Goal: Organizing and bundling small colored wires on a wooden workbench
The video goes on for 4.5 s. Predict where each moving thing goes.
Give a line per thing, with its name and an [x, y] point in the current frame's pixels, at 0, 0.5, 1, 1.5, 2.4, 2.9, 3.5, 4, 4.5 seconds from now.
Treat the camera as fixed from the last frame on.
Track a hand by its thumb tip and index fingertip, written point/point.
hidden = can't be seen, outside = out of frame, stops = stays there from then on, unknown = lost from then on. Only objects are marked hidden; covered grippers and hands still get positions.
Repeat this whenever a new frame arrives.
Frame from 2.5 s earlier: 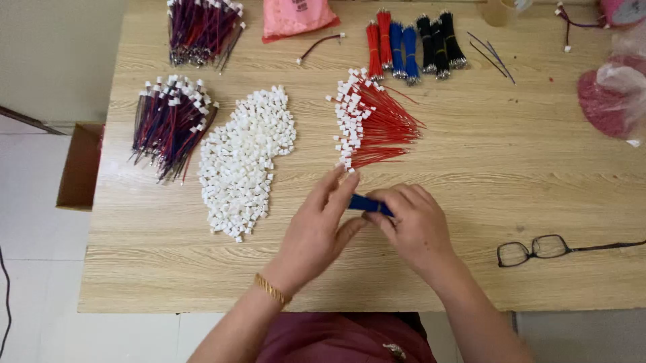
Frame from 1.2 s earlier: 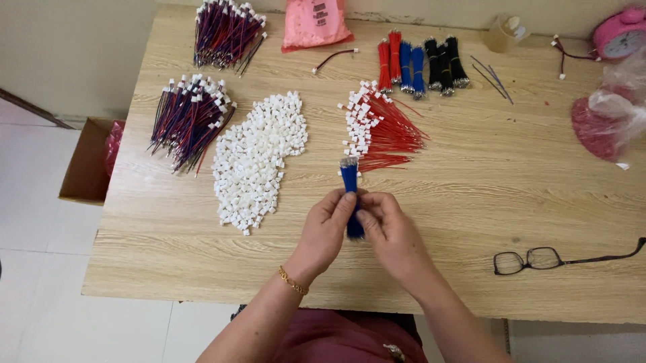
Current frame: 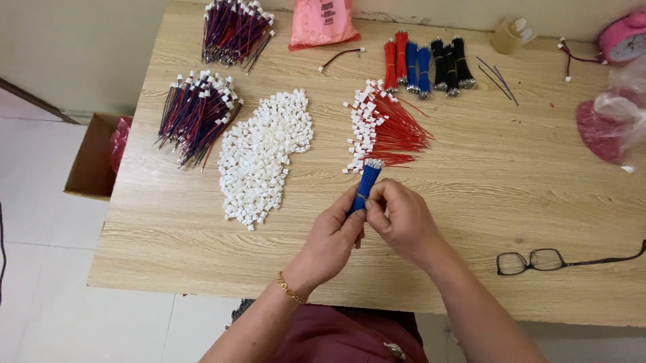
large bundle of blue wires: [362, 194] [362, 193] [356, 192] [343, 209] [297, 203] [352, 211] [330, 198] [309, 196] [351, 203]
left hand: [358, 214]/[362, 184] [360, 210]/[360, 183] [345, 215]/[348, 183] [327, 223]/[336, 199] [285, 218]/[293, 190] [339, 233]/[325, 182] [325, 212]/[322, 176] [311, 208]/[319, 188] [347, 223]/[341, 185]
right hand: [368, 206]/[374, 204] [372, 201]/[376, 204] [366, 213]/[362, 207] [369, 213]/[375, 196] [441, 158]/[445, 151] [359, 216]/[352, 183] [371, 207]/[364, 203] [442, 249]/[432, 245] [442, 287]/[433, 272]

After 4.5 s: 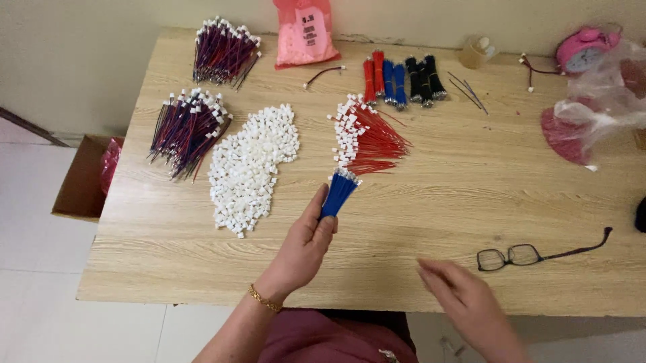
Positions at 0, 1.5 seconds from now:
large bundle of blue wires: [335, 201] [366, 204]
black-framed eyeglasses: [525, 255] [432, 262]
left hand: [331, 220]/[326, 185] [364, 227]/[362, 186]
right hand: [425, 279]/[416, 265] [417, 245]/[403, 247]

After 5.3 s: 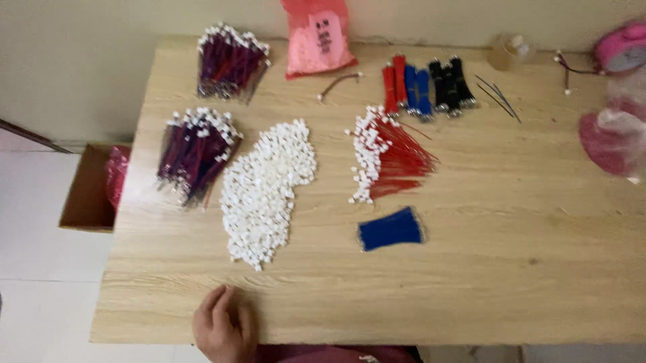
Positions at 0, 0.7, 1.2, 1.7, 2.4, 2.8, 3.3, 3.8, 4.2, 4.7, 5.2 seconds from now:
large bundle of blue wires: [391, 230] [388, 232] [382, 223] [419, 227] [487, 242] [472, 239] [398, 262] [487, 217] [501, 226] stops
small bunch of blue wires: hidden hidden hidden hidden hidden hidden hidden hidden [508, 200] [533, 192] [452, 225]
left hand: [236, 300]/[231, 289] [359, 330]/[367, 320] [368, 295]/[368, 271] [362, 281]/[364, 261] [360, 282]/[363, 263] [360, 282]/[365, 266] [340, 290]/[344, 273] [343, 265]/[345, 245] [341, 244]/[345, 227] [347, 250]/[353, 235] [355, 222]/[352, 209]

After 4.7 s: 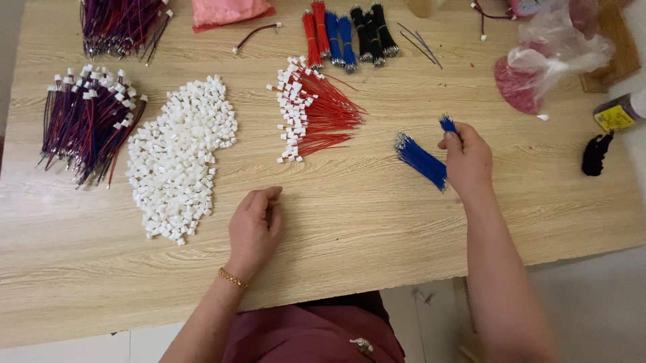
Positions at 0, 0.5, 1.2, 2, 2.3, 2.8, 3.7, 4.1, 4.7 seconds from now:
small bunch of blue wires: [450, 129] [372, 166] [347, 184] [313, 203] [312, 207] [318, 210] [314, 212] [307, 212] [305, 216]
red wire with white connector: hidden hidden [321, 159] [298, 204] [297, 208] [298, 209] [300, 213] [299, 215] hidden
red wire with white connector: hidden hidden [318, 160] [300, 182] stops
left hand: [276, 209]/[279, 192] [280, 178]/[275, 165] [294, 172]/[295, 169] [276, 204]/[287, 198] [279, 207]/[290, 201] [281, 208]/[291, 202] [284, 214]/[293, 206] [284, 213]/[293, 207] [285, 217]/[292, 213]
right hand: [450, 134]/[446, 131] [363, 168]/[364, 172] [334, 186]/[337, 187] [300, 205]/[303, 199] [300, 212]/[304, 207] [303, 214]/[306, 212] [305, 218]/[311, 219] [302, 217]/[309, 218] [298, 220]/[303, 218]

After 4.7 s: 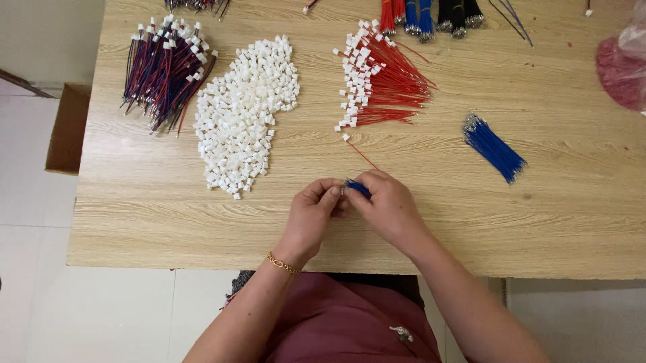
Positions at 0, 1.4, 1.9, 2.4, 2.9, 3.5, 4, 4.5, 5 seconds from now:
small bunch of blue wires: [358, 189] [377, 162] [379, 167] [376, 170] [373, 170] [393, 144] [400, 139] [394, 151] [388, 155]
red wire with white connector: [362, 154] [359, 163] [356, 170] [354, 175] [356, 175] [364, 166] stops
red wire with white connector: hidden hidden hidden hidden hidden hidden hidden [366, 127] [359, 143]
left hand: [336, 188]/[343, 185] [353, 168]/[353, 159] [347, 175]/[352, 167] [342, 174]/[349, 164] [346, 174]/[353, 166] [337, 164]/[344, 159] [354, 126]/[356, 121] [346, 130]/[346, 130] [343, 155]/[349, 145]
right hand: [351, 192]/[355, 190] [365, 164]/[365, 167] [363, 171]/[365, 169] [361, 175]/[367, 174] [364, 176]/[370, 174] [385, 147]/[379, 149] [396, 140]/[394, 148] [376, 155]/[379, 155] [371, 156]/[373, 157]

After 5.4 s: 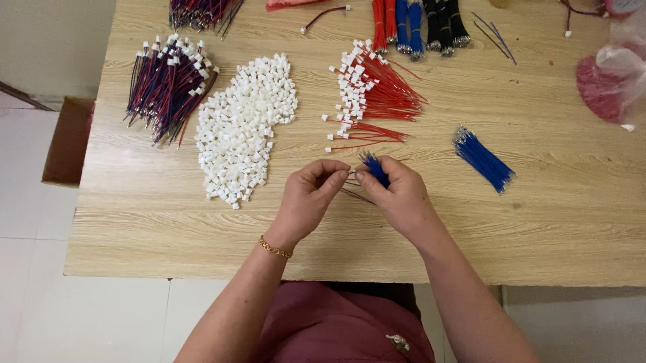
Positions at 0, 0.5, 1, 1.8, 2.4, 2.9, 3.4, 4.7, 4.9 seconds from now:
small bunch of blue wires: [376, 169] [365, 176] [367, 174] [385, 153] [384, 152] [375, 164] [379, 175] [364, 180] [362, 179]
red wire with white connector: hidden hidden hidden hidden [358, 128] [358, 146] [357, 175] [367, 170] [367, 168]
left hand: [344, 173]/[347, 167] [332, 175]/[336, 165] [336, 175]/[341, 168] [339, 172]/[343, 165] [330, 123]/[330, 119] [346, 157]/[347, 148] [346, 178]/[351, 169] stops
right hand: [358, 173]/[360, 170] [355, 175]/[358, 169] [355, 175]/[359, 172] [375, 154]/[372, 160] [378, 154]/[378, 163] [370, 163]/[367, 166] [364, 179]/[369, 174] [356, 182]/[362, 180] [354, 179]/[359, 176]

